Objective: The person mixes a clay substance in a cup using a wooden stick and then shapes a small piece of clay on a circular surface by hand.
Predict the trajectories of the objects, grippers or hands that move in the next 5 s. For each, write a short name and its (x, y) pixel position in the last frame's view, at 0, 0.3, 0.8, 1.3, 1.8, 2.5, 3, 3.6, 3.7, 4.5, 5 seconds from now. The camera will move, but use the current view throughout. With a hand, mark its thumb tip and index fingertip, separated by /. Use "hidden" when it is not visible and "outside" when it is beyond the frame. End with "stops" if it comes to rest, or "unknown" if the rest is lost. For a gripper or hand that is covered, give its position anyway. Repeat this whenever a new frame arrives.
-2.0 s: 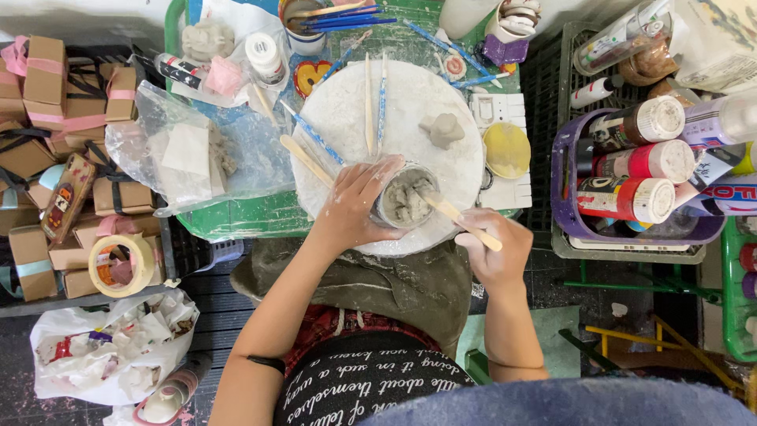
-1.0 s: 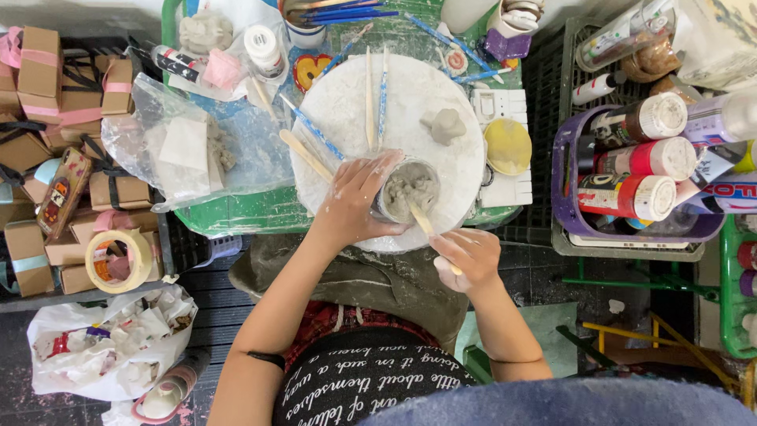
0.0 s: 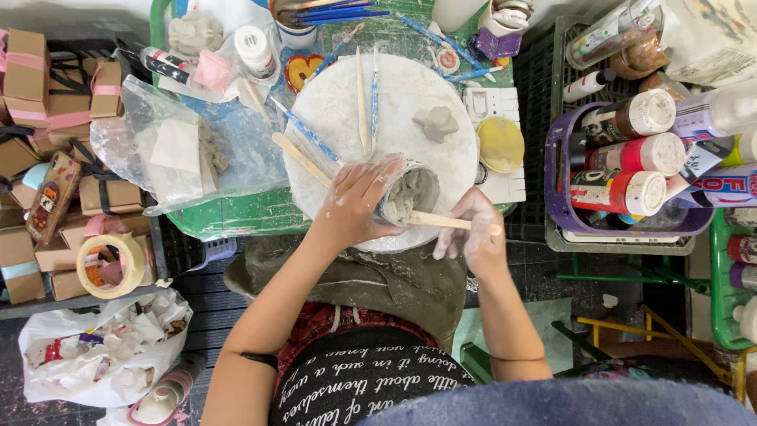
blue-and-white cup of grey clay: (407, 194) (401, 190) (398, 190) (397, 190) (400, 194) (402, 193) (397, 190) (398, 186) (398, 186) (397, 169) (394, 149)
flat wooden stick: (451, 222) (443, 209) (466, 204) (461, 200) (445, 184) (458, 193) (460, 182) (505, 191) (479, 191) (456, 180) (437, 170)
left hand: (404, 227)/(397, 160) (403, 227)/(390, 156) (398, 229)/(384, 154) (396, 230)/(388, 157) (396, 230)/(389, 159) (395, 230)/(391, 159) (396, 228)/(391, 156) (395, 225)/(384, 150) (395, 226)/(384, 150) (412, 205)/(384, 133) (416, 186)/(387, 106)
right hand: (482, 208)/(454, 212) (489, 189)/(452, 203) (496, 191)/(478, 195) (480, 187)/(469, 200) (456, 167)/(453, 179) (466, 179)/(464, 182) (472, 173)/(472, 177) (530, 193)/(528, 190) (506, 202)/(500, 197) (471, 195)/(480, 186) (452, 183)/(458, 183)

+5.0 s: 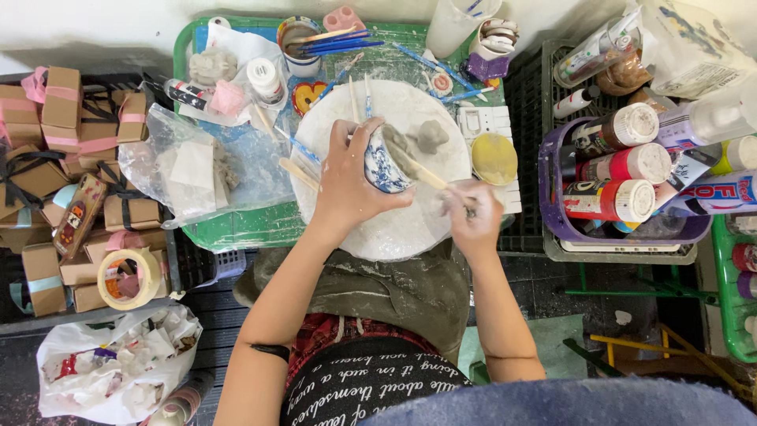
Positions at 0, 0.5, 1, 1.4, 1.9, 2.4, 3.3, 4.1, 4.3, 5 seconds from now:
blue-and-white cup of grey clay: (388, 159) (378, 160) (372, 164) (372, 164) (400, 187) (392, 187) stops
flat wooden stick: (431, 179) (445, 179) (463, 167) (416, 185) (436, 202) (446, 204) (458, 187) (470, 168) (466, 161) (486, 191)
left hand: (410, 193)/(380, 119) (400, 192)/(369, 123) (392, 193)/(361, 125) (392, 195)/(360, 127) (413, 219)/(385, 158) (405, 223)/(380, 157) (400, 225)/(377, 156) stops
right hand: (446, 191)/(451, 191) (454, 191)/(457, 192) (464, 187)/(471, 185) (434, 203)/(439, 202) (454, 222)/(458, 220) (467, 220)/(468, 215) (492, 183)/(486, 187) (509, 164)/(502, 166) (500, 157)/(497, 157) (531, 188)/(516, 189)

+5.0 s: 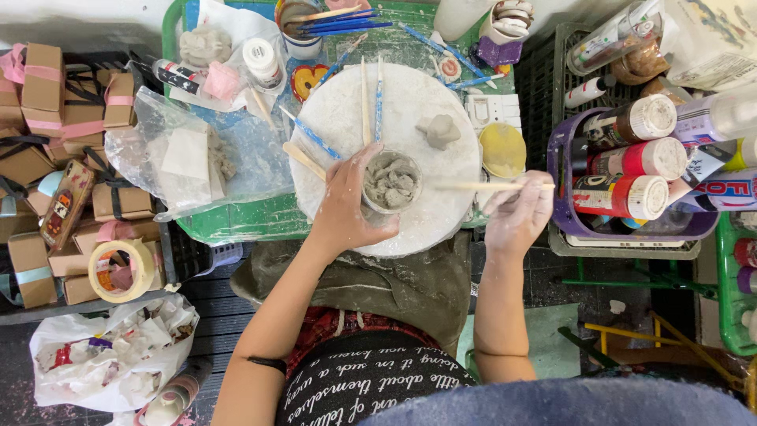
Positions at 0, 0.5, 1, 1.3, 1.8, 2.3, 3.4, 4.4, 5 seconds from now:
flat wooden stick: (487, 186) (457, 184) (489, 184) (463, 171) (450, 195) (460, 211) (459, 187) (460, 183) (441, 204)
left hand: (393, 221)/(376, 147) (396, 220)/(376, 146) (396, 219)/(376, 146) (403, 219)/(376, 148) (401, 224)/(392, 156) (403, 227)/(390, 156) (402, 218)/(373, 145) (391, 219)/(361, 149) (395, 211)/(358, 143)
right hand: (534, 183)/(518, 184) (496, 183)/(486, 184) (536, 191)/(524, 186) (489, 175)/(488, 168) (460, 195)/(470, 192) (492, 198)/(477, 205) (497, 205)/(490, 196) (502, 192)/(489, 190) (487, 220)/(477, 212)

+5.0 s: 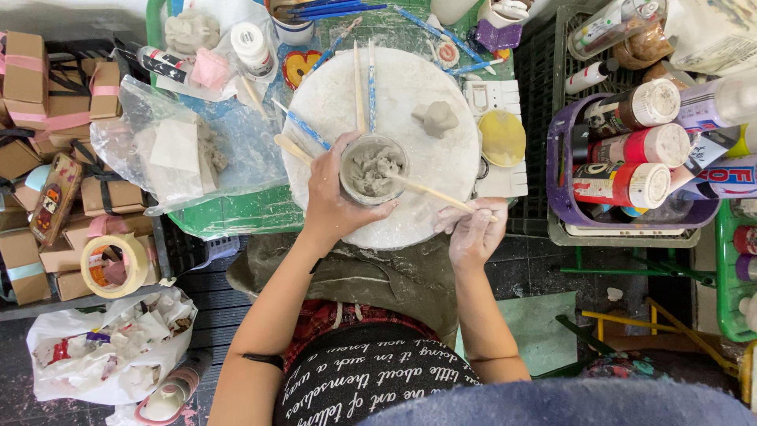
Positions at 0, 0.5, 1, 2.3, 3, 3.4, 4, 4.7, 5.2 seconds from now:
blue-and-white cup of grey clay: (374, 170) (379, 172) (387, 176) (384, 176) (381, 172) (388, 179) stops
flat wooden stick: (440, 198) (458, 180) (468, 187) (475, 185) (426, 207) (454, 192) (434, 202) (486, 205) (452, 184)
left hand: (393, 205)/(355, 136) (395, 208)/(360, 138) (394, 212)/(372, 144) (398, 211)/(365, 142) (396, 210)/(360, 140) (400, 214)/(371, 143) (399, 218)/(375, 144) (400, 216)/(374, 143) (398, 218)/(379, 147)
right hand: (487, 213)/(477, 205) (505, 200)/(492, 189) (509, 199)/(502, 190) (509, 196)/(509, 192) (468, 216)/(462, 210) (490, 214)/(484, 201) (466, 217)/(462, 208) (525, 213)/(523, 211) (496, 183)/(480, 183)

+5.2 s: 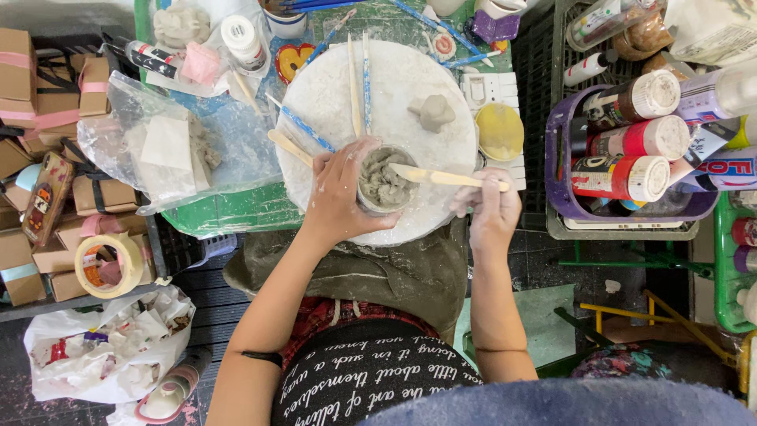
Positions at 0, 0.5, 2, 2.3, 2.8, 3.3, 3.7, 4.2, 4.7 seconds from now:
flat wooden stick: (450, 179) (486, 183) (480, 194) (481, 217) (462, 202) (445, 200) (475, 213) stops
left hand: (396, 215)/(375, 143) (395, 214)/(379, 144) (396, 218)/(389, 150) (395, 214)/(378, 141) (399, 211)/(376, 139) (400, 212)/(373, 138) stops
right hand: (494, 178)/(479, 178) (530, 178)/(517, 180) (530, 197)/(513, 191) (500, 242)/(475, 221) (500, 229)/(495, 213) (485, 224)/(477, 210) (521, 227)/(513, 219) stops

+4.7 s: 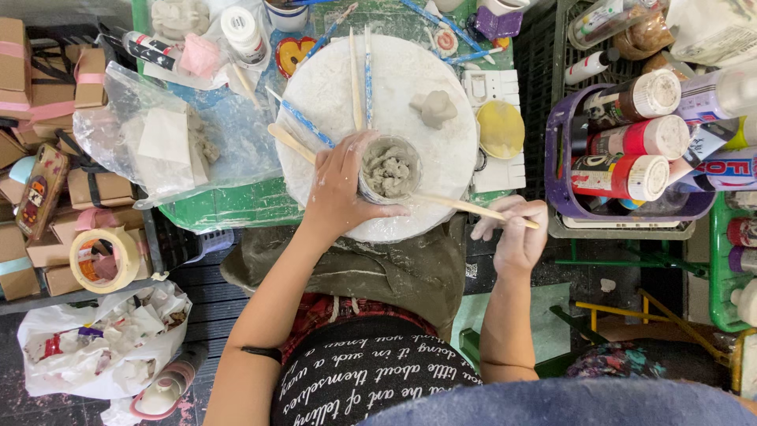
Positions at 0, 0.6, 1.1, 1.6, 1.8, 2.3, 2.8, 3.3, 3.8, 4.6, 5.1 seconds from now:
blue-and-white cup of grey clay: (389, 169) (392, 176) (395, 182) (401, 189) (401, 188) (401, 188) (391, 176) (392, 173) (385, 177) stops
flat wooden stick: (473, 208) (478, 210) (491, 206) (454, 202) (453, 205) (450, 212) (482, 226) (442, 204) (428, 171) (428, 168) (434, 185)
left hand: (405, 217)/(370, 133) (403, 220)/(380, 141) (403, 222)/(390, 148) (401, 221)/(406, 161) (400, 223)/(406, 161) (399, 223)/(404, 158) (405, 214)/(380, 139) (405, 213)/(378, 137) (405, 215)/(373, 142) stops
right hand: (519, 220)/(510, 214) (521, 222)/(521, 216) (523, 213)/(526, 211) (462, 212)/(476, 208) (468, 203)/(478, 201) (498, 191)/(484, 204) (502, 262)/(487, 231) (477, 234)/(467, 220) (455, 167)/(452, 169) (436, 170)/(432, 165) (460, 160)/(446, 174)

